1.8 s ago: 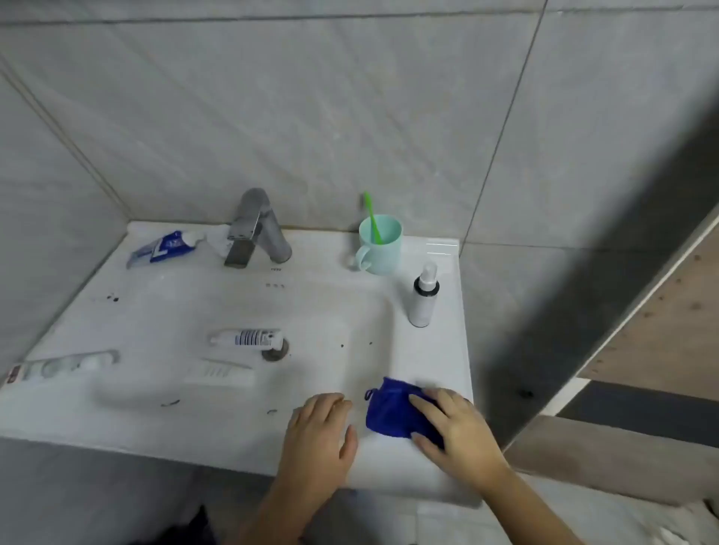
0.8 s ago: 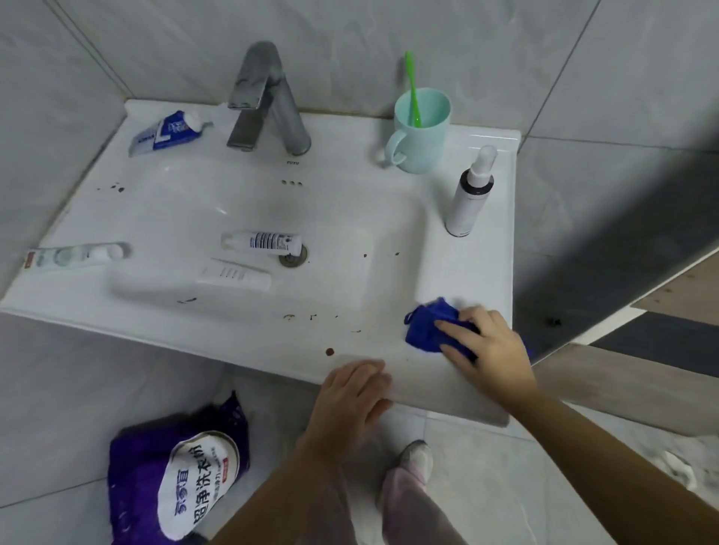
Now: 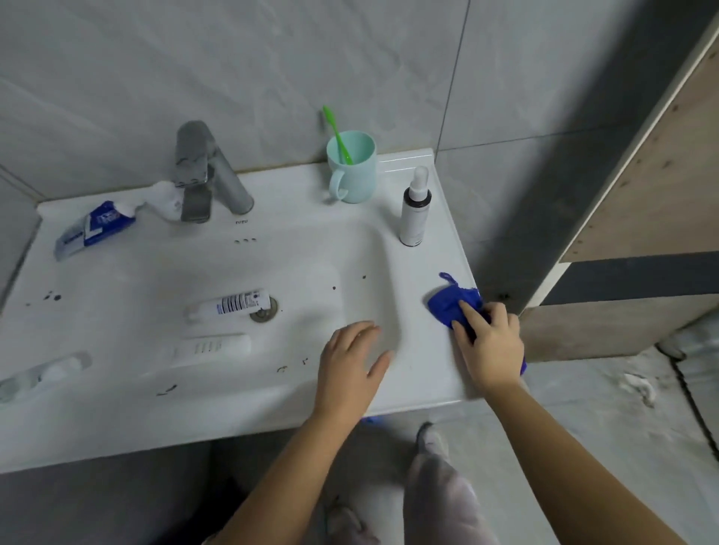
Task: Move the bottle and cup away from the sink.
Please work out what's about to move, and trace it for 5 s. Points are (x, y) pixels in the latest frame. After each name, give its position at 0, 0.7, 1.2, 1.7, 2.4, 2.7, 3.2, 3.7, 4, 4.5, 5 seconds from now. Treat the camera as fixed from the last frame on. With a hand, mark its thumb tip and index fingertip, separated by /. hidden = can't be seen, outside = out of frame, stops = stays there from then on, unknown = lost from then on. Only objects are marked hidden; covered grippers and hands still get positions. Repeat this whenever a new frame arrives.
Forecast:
blue cloth: (461, 310) (445, 242) (397, 241) (218, 281) (141, 290) (154, 292) (309, 276) (429, 205) (425, 199) (351, 259) (190, 319)
white spray bottle with dark collar: (415, 212) (413, 207) (331, 237) (70, 330) outside (6, 344) stops
mint green cup with green toothbrush: (352, 167) (352, 167) (352, 167) (352, 167) (352, 167) (352, 167) (352, 167) (352, 167) (346, 170) (287, 260) (52, 359)
left hand: (387, 346)/(378, 330) (425, 216)/(408, 194) (345, 239)/(321, 215) (74, 324)/(36, 317) outside outside (230, 270)/(225, 258) (341, 189)/(326, 179) (342, 191)/(338, 193) (277, 300)/(271, 297) (52, 405)/(41, 412)
right hand: (458, 327)/(466, 307) (442, 262)/(446, 239) (399, 252)/(394, 228) (215, 290)/(208, 264) (133, 295)/(134, 271) (148, 300)/(146, 277) (304, 285)/(302, 261) (423, 209)/(426, 188) (418, 201)/(419, 182) (343, 260)/(345, 239) (183, 323)/(181, 300)

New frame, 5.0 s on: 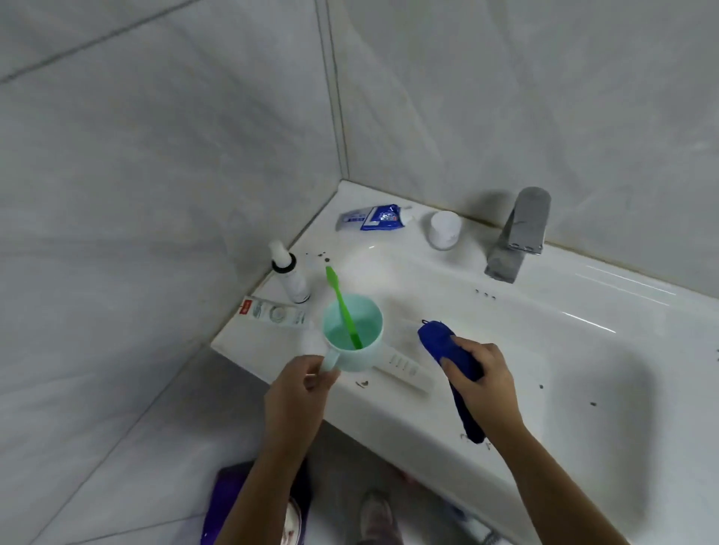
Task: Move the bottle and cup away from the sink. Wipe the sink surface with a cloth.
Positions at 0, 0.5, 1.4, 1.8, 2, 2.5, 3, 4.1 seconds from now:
blue cloth: (453, 360) (368, 345) (687, 504) outside outside outside outside outside
mint green cup with green toothbrush: (353, 331) (250, 331) (291, 345) hidden hidden hidden hidden hidden
left hand: (337, 367)/(328, 367) (241, 361)/(236, 365) (584, 438)/(578, 421) (666, 452)/(655, 420) (694, 420)/(662, 386) (682, 365)/(650, 335) (677, 364)/(649, 333) (672, 360)/(652, 330)
right hand: (446, 360)/(451, 338) (361, 346)/(363, 326) (678, 501)/(698, 480) (709, 528)/outside outside outside outside outside

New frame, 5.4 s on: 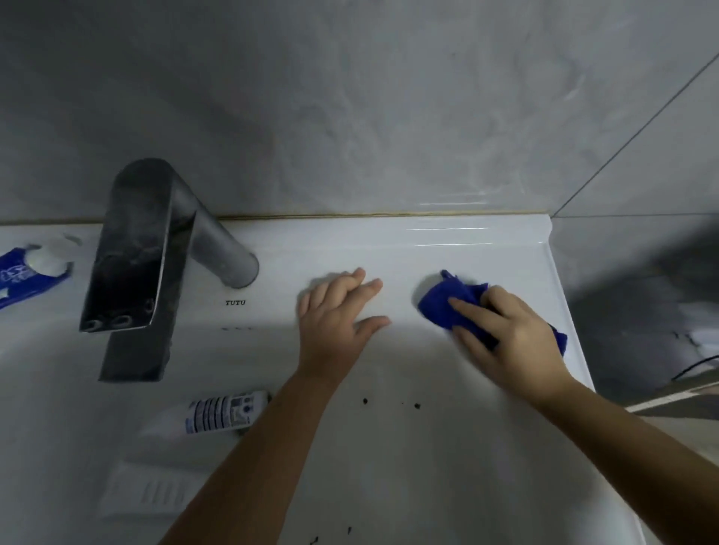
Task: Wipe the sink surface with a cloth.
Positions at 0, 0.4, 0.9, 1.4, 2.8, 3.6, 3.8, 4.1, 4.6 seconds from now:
blue cloth: (466, 310) (434, 284) (364, 250) (317, 273) (375, 232) (320, 253) (313, 281) (284, 274) (350, 270)
left hand: (389, 310)/(373, 280) (382, 311)/(373, 281) (304, 320)/(296, 296) (302, 338)/(291, 296) (300, 334)/(290, 300) (260, 357)/(253, 325) (274, 353)/(260, 310) stops
right hand: (459, 321)/(454, 294) (428, 295)/(426, 276) (352, 263)/(351, 240) (310, 295)/(302, 269) (363, 237)/(366, 215) (308, 269)/(305, 246) (309, 295)/(303, 271) (274, 301)/(269, 277) (345, 286)/(338, 262)

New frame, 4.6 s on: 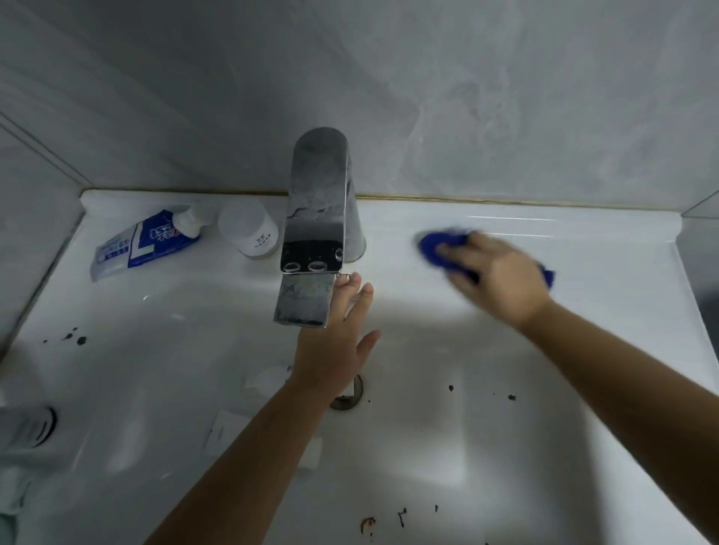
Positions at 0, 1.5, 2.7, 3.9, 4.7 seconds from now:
blue cloth: (458, 254) (651, 374) outside outside outside
left hand: (376, 327)/(365, 287) (541, 345)/(507, 306) outside outside outside
right hand: (452, 270)/(446, 245) (655, 393)/(632, 362) outside outside outside

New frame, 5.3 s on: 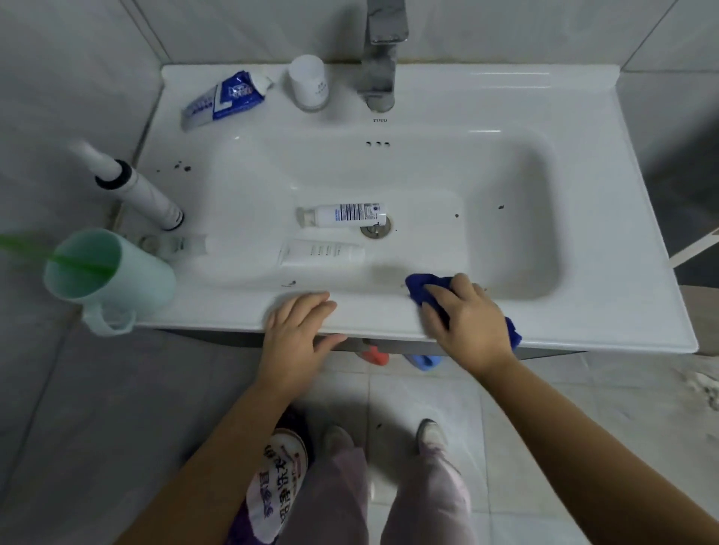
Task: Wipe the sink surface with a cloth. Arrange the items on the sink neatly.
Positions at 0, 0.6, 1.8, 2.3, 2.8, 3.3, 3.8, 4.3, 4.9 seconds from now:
blue cloth: (438, 296) (420, 297) (245, 290) (435, 298) (622, 300) outside outside (383, 244) (269, 259)
mint green cup with green toothbrush: (110, 278) (110, 278) (110, 272) (231, 253) (504, 223) (627, 204) (639, 200) stops
left hand: (344, 329)/(332, 304) (279, 326)/(273, 313) (130, 327)/(127, 331) (246, 322)/(243, 326) (493, 284)/(481, 285) (614, 252)/(600, 253) (599, 241)/(586, 221) (240, 283)/(221, 271) (192, 264)/(188, 226)
right hand: (431, 302)/(433, 292) (405, 305)/(415, 293) (232, 300)/(242, 279) (423, 304)/(433, 290) (616, 310)/(621, 293) outside outside (371, 239)/(367, 207) (258, 248)/(257, 233)

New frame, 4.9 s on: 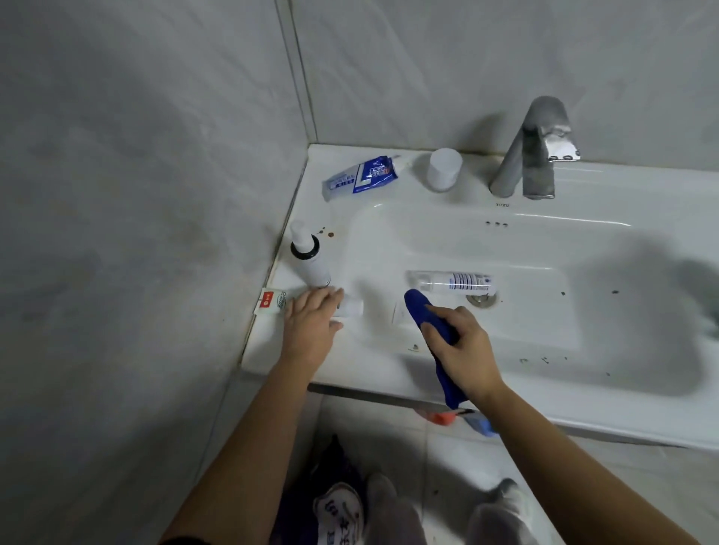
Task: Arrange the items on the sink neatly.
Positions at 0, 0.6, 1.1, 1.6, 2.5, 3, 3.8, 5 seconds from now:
blue cloth: (435, 334) (616, 305) outside outside outside (485, 256) (517, 238) outside
white spray bottle with dark collar: (309, 257) (309, 257) (309, 257) (309, 257) (309, 257) (309, 257) (396, 232) outside
pale toothpaste tube with red logo: (306, 302) (481, 298) (683, 215) (673, 216) (685, 212) stops
left hand: (338, 323)/(338, 289) (518, 300)/(520, 267) outside/(716, 187) (714, 221)/(711, 198) (658, 237)/(630, 231) (352, 280)/(317, 268) (416, 226)/(391, 203) outside
right hand: (425, 323)/(421, 308) (607, 291)/(603, 276) outside outside outside (472, 248)/(463, 234) (500, 226)/(498, 209) outside

